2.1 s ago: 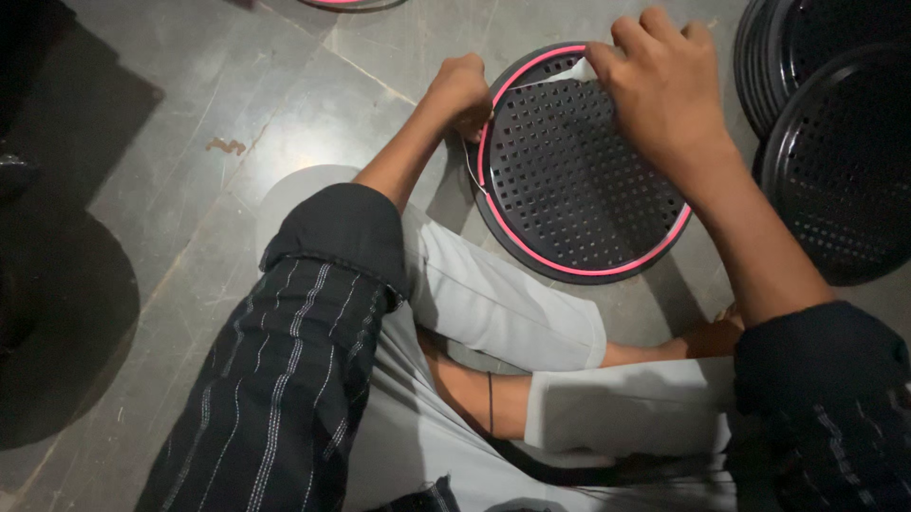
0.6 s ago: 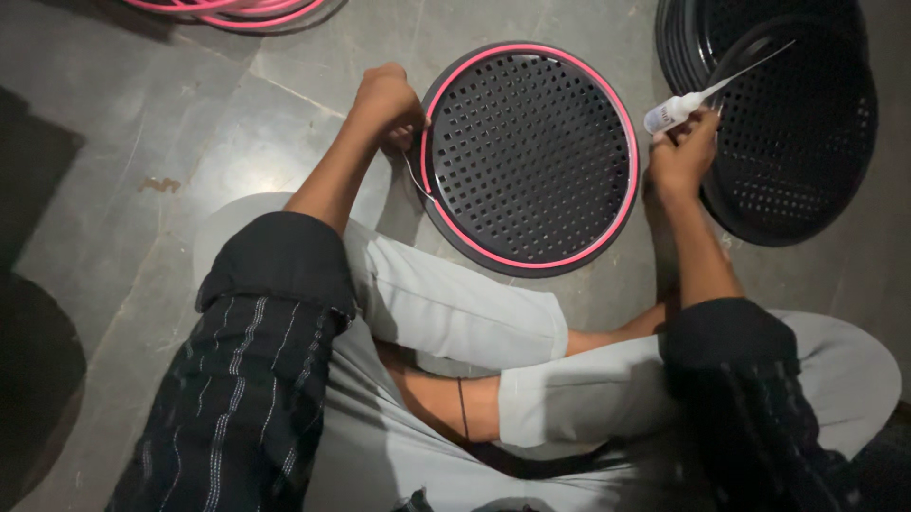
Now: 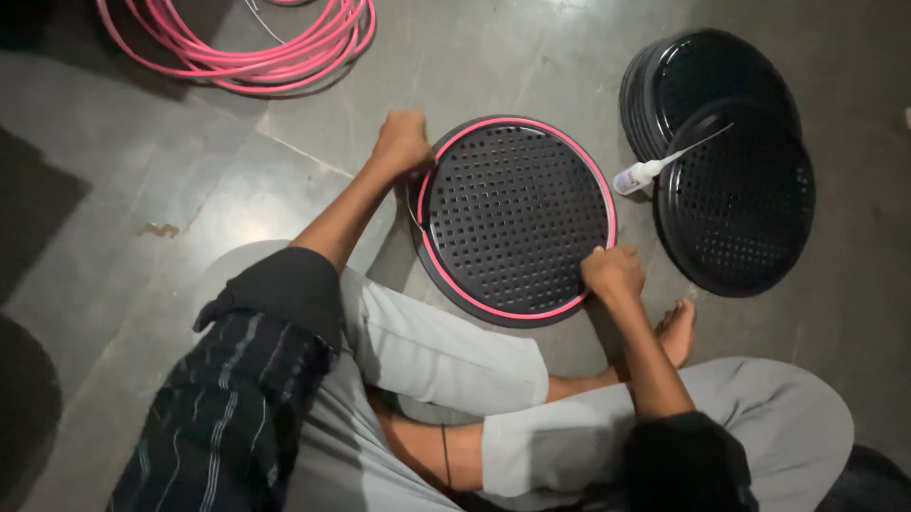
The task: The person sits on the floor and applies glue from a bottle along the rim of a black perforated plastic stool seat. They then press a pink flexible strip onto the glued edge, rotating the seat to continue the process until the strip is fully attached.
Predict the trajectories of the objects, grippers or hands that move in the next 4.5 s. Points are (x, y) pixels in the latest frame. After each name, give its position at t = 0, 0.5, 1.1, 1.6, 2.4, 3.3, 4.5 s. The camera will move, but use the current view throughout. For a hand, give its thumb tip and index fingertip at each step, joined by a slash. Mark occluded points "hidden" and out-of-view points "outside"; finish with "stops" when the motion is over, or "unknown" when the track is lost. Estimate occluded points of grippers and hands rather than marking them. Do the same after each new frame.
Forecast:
white glue bottle with long nozzle: (636, 176) (636, 176) (636, 176) (636, 176) (641, 169) (528, 242) (490, 185)
left hand: (424, 161)/(417, 150) (438, 150)/(431, 135) (431, 151)/(427, 137) (429, 180)/(412, 158) (419, 187)/(408, 160) (430, 181)/(414, 169) (422, 176)/(411, 177)
right hand: (596, 248)/(617, 252) (589, 262)/(613, 264) (592, 255)/(606, 265) (633, 227)/(660, 232) (630, 178)/(651, 166) (529, 253)/(523, 230) (495, 193)/(495, 171)

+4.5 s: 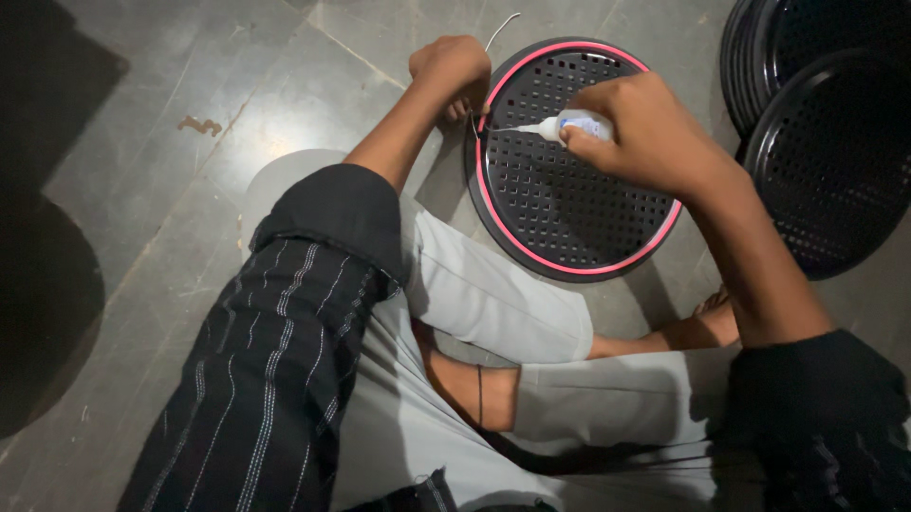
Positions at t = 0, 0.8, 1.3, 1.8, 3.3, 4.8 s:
white glue bottle with long nozzle: (575, 128) (600, 85) (615, 67) (638, 92) (753, 151) (753, 151)
black perforated seat with pink trim: (576, 159) (578, 164) (580, 166) (577, 166) (577, 171) (624, 116)
left hand: (475, 110)/(463, 110) (474, 115)/(464, 115) (482, 115)/(464, 116) (479, 117)/(462, 102) (476, 118)/(465, 114) (522, 34)/(508, 31)
right hand: (575, 139)/(576, 113) (597, 93)/(603, 67) (607, 77)/(617, 49) (634, 102)/(639, 76) (672, 201)/(698, 210) (703, 190)/(702, 194)

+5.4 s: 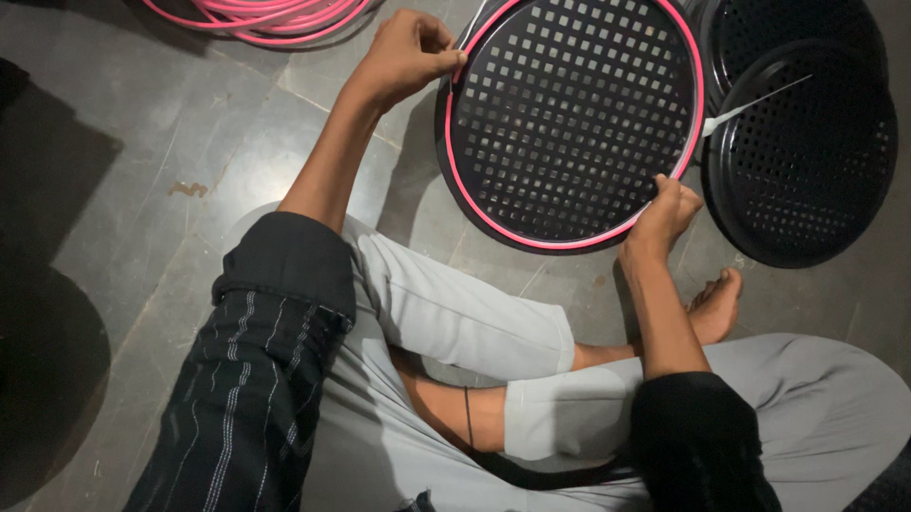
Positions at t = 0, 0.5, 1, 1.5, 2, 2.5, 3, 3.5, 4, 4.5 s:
black perforated seat with pink trim: (574, 121) (544, 163) (538, 163) (539, 164) (538, 166) (537, 159) (541, 153) (545, 153) (542, 174) (544, 170)
left hand: (461, 59)/(449, 59) (442, 113)/(428, 105) (436, 107)/(426, 103) (440, 103)/(433, 103) (451, 96)/(426, 112) (445, 94)/(420, 105) (447, 87)/(425, 99) (442, 86)/(451, 65) (436, 114)/(438, 103) (446, 98)/(436, 90)
right hand: (664, 179)/(667, 184) (643, 194)/(667, 212) (626, 196)/(674, 198) (623, 198)/(675, 200) (637, 187)/(667, 206) (651, 191)/(637, 187) (648, 195)/(635, 185) (648, 203)/(635, 189) (661, 204)/(659, 221) (686, 144)/(715, 161)

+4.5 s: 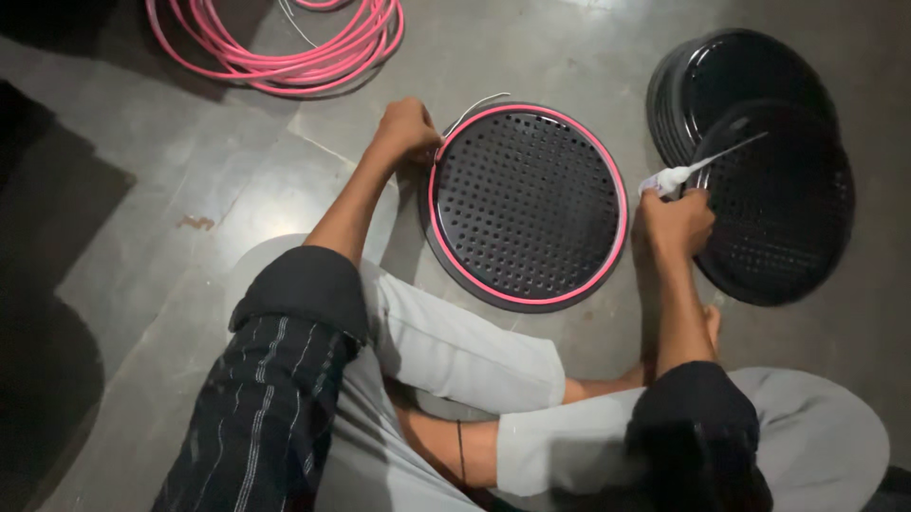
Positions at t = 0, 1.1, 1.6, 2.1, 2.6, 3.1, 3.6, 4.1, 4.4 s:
white glue bottle with long nozzle: (665, 181) (546, 166) (522, 214) (516, 196) (502, 164) (492, 145) (498, 136) (607, 177) (669, 194)
left hand: (436, 142)/(426, 135) (422, 155)/(416, 145) (424, 153)/(416, 141) (426, 152)/(417, 131) (430, 149)/(418, 126) (432, 150)/(419, 128) (428, 149)/(418, 130) (420, 151)/(414, 138) (423, 155)/(417, 150)
right hand: (651, 184)/(677, 199) (531, 170)/(536, 133) (505, 215)/(512, 188) (509, 206)/(504, 187) (498, 172)/(494, 156) (492, 151)/(490, 136) (494, 141)/(495, 124) (599, 178)/(601, 160) (664, 189)/(682, 183)

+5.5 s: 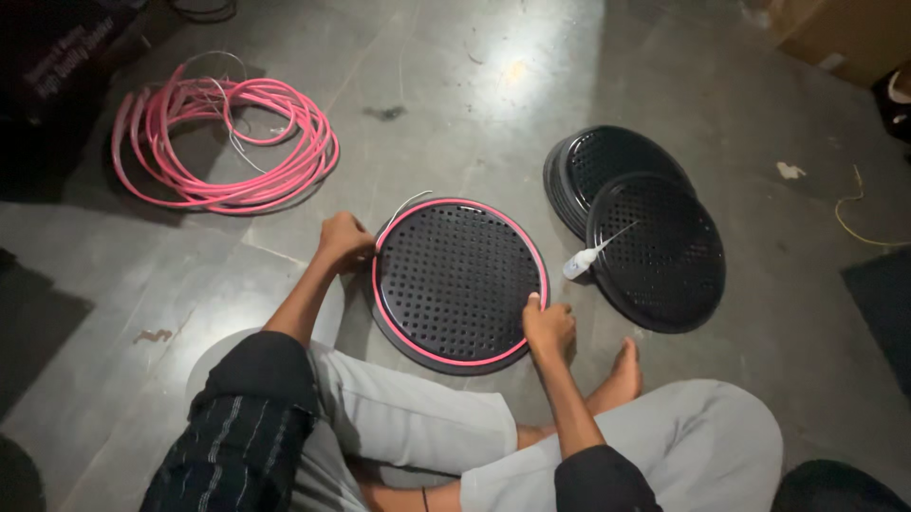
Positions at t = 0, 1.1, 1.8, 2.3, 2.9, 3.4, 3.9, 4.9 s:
black perforated seat with pink trim: (460, 284) (465, 285) (682, 268) (864, 389) (805, 321) (790, 351) stops
black perforated stool seat: (656, 252) (656, 252) (656, 252) (656, 252) (656, 252) (656, 252) (645, 255) (538, 257)
left hand: (371, 245)/(365, 245) (368, 227)/(369, 234) (322, 163)/(355, 189) (356, 216)/(361, 232) (366, 228)/(352, 236) (369, 221)/(368, 232) (380, 230)/(376, 244) (401, 221)/(396, 235)
right hand: (534, 294)/(564, 312) (571, 315)/(553, 311) (853, 387)/(839, 366) (909, 457)/(906, 451) (805, 386)/(798, 382) (748, 342)/(736, 339) (678, 265)/(700, 266) unknown

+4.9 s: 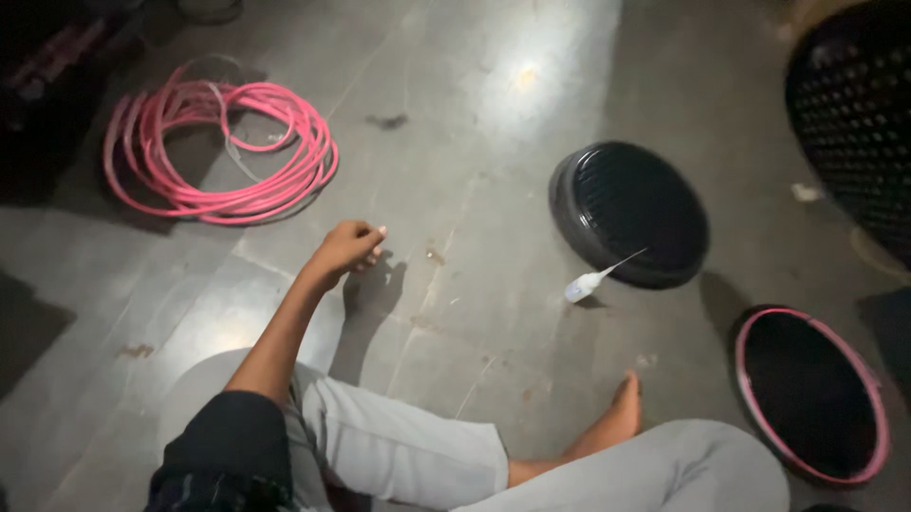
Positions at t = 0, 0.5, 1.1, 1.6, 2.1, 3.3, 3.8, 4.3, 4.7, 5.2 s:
black perforated stool seat: (522, 268) (440, 270) (420, 289) (417, 285) (437, 292) stops
pink flexible strip with white wire: (259, 128) (259, 128) (259, 128) (241, 92) (476, 277) (406, 305) (419, 334) (419, 339) (424, 349) (430, 367)
left hand: (384, 231)/(380, 244) (342, 207)/(364, 226) (259, 177)/(256, 168) (273, 109)/(255, 104) (366, 88)/(354, 93) (359, 199)/(344, 192) (350, 268)/(338, 248) (356, 262)/(340, 248) (359, 278)/(348, 259) (357, 302)/(346, 295)

